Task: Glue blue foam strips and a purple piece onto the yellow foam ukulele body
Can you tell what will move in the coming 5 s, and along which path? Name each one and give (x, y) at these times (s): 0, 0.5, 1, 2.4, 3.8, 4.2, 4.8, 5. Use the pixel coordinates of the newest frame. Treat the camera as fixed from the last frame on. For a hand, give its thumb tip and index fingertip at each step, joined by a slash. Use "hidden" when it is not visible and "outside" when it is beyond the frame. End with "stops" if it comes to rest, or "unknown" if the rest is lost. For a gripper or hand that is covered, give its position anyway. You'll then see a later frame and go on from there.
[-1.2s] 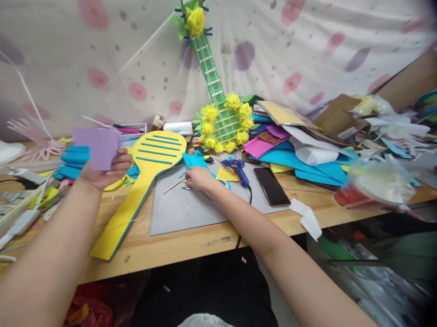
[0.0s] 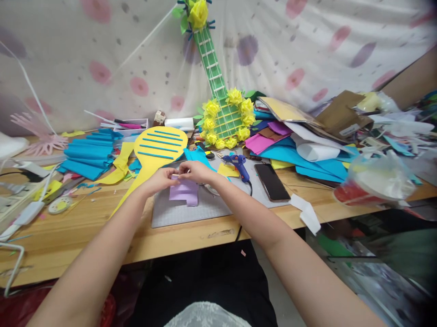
purple paper piece: (184, 191) (189, 186) (189, 186) (189, 185) stops
left hand: (183, 183)/(184, 177) (187, 176)/(187, 174) (187, 175)/(184, 172) (146, 161)/(143, 171) (108, 198)/(94, 207) (116, 186)/(106, 192) (186, 173)/(187, 177) (189, 173)/(185, 179)
right hand: (179, 178)/(180, 177) (185, 176)/(185, 170) (189, 173)/(187, 174) (189, 172)/(188, 173) (190, 172)/(188, 172) (190, 171)/(188, 171) stops

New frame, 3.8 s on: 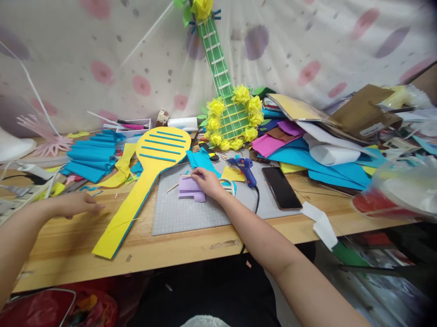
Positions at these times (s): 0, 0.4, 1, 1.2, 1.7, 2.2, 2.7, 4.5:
purple paper piece: (190, 188) (191, 188) (193, 188) (193, 187) (192, 186) (192, 186) (190, 182) (126, 177)
left hand: (108, 203)/(94, 212) (116, 190)/(106, 197) (188, 178)/(189, 182) (192, 178)/(187, 184) (186, 177)/(186, 181) (183, 175)/(183, 176) (174, 172)/(176, 172) (162, 177)/(160, 174)
right hand: (192, 176)/(190, 176) (193, 175)/(190, 175) (192, 174)/(190, 175) (193, 172)/(192, 174) (194, 172)/(191, 173) (194, 173)/(192, 172) (195, 171)/(193, 171) (139, 173)/(129, 169)

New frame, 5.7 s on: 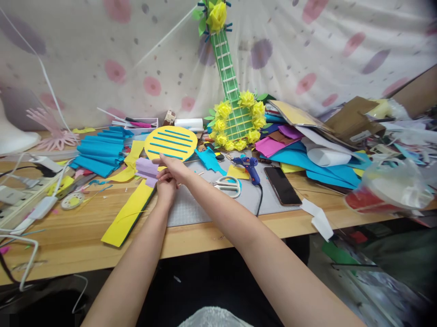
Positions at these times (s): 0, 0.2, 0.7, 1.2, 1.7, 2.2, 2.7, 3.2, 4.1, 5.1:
purple paper piece: (147, 171) (148, 171) (148, 172) (149, 169) (154, 165) (169, 164) (204, 163) (204, 165) (203, 174) (209, 180)
left hand: (177, 178)/(177, 179) (177, 180)/(178, 180) (178, 180)/(178, 179) (180, 180)/(180, 177) (181, 180)/(181, 176) (188, 179)/(185, 178) (188, 179)/(189, 176) (195, 180)/(193, 180) (195, 174)/(194, 166) (204, 172)/(204, 174)
right hand: (159, 154)/(149, 161) (163, 155)/(153, 160) (165, 156)/(153, 163) (170, 155)/(158, 162) (177, 155)/(163, 160) (191, 149)/(180, 157) (218, 150)/(211, 157) (213, 164)/(210, 161) (211, 167)/(207, 163) (207, 170)/(207, 167)

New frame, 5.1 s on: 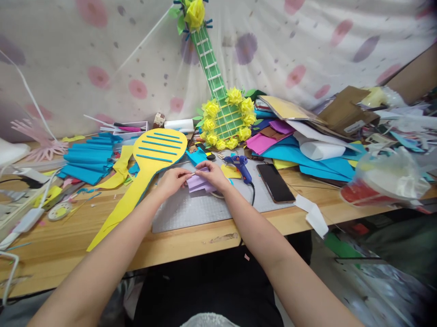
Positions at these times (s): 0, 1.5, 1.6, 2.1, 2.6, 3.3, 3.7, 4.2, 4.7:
yellow foam ukulele body: (145, 174) (145, 174) (145, 174) (145, 174) (147, 161) (146, 163) (145, 163) (145, 175) (145, 175)
thin wooden stick: hidden (170, 183) (167, 180) (146, 150) hidden hidden hidden (130, 153) (131, 164)
left hand: (192, 175)/(193, 176) (181, 178)/(182, 174) (178, 172)/(177, 170) (158, 154)/(159, 153) (160, 167)/(167, 166) (157, 170)/(165, 168) (157, 169)/(164, 168) (131, 156)/(131, 151) (138, 166)/(132, 169)
right hand: (196, 172)/(196, 169) (206, 166)/(204, 159) (207, 166)/(205, 159) (205, 167)/(202, 162) (204, 169)/(201, 165) (204, 169)/(200, 166) (210, 171)/(202, 166) stops

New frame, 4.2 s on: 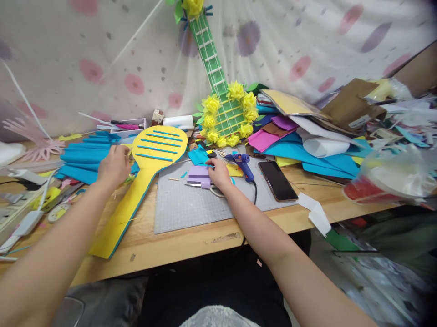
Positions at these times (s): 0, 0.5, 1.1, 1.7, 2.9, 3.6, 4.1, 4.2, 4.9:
purple paper piece: (199, 176) (198, 176) (192, 181) (197, 172) (204, 169) (199, 170) (183, 184) stops
yellow foam ukulele body: (145, 175) (145, 175) (144, 174) (144, 170) (156, 171) stops
thin wooden stick: (128, 153) (130, 164) hidden hidden hidden hidden hidden hidden hidden
left hand: (129, 155)/(129, 151) (138, 166)/(132, 168) (156, 173)/(135, 161) (156, 166)/(134, 156) (189, 179)/(194, 179) (176, 180)/(180, 179) (174, 169)/(171, 171) (178, 170)/(176, 173) (180, 175)/(181, 175)
right hand: (211, 168)/(204, 164) (211, 168)/(204, 165) (190, 182)/(189, 173) (199, 174)/(199, 169) (204, 166)/(202, 164) (203, 169)/(198, 166) (185, 180)/(186, 175) (186, 176)/(188, 173) (216, 177)/(217, 174)

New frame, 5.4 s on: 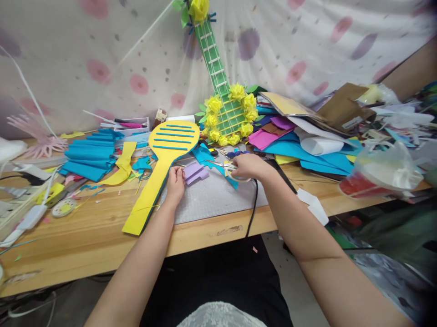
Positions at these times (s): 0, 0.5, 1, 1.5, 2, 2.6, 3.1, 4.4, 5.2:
white-handled scissors: (231, 169) (197, 174) (194, 173) (195, 174) (195, 175) (196, 174) (197, 175) (197, 174) (199, 171)
right hand: (233, 173)/(236, 170) (193, 181)/(199, 172) (190, 184)/(200, 176) (191, 184)/(202, 177) (190, 182)/(202, 178) (193, 185)/(204, 179) stops

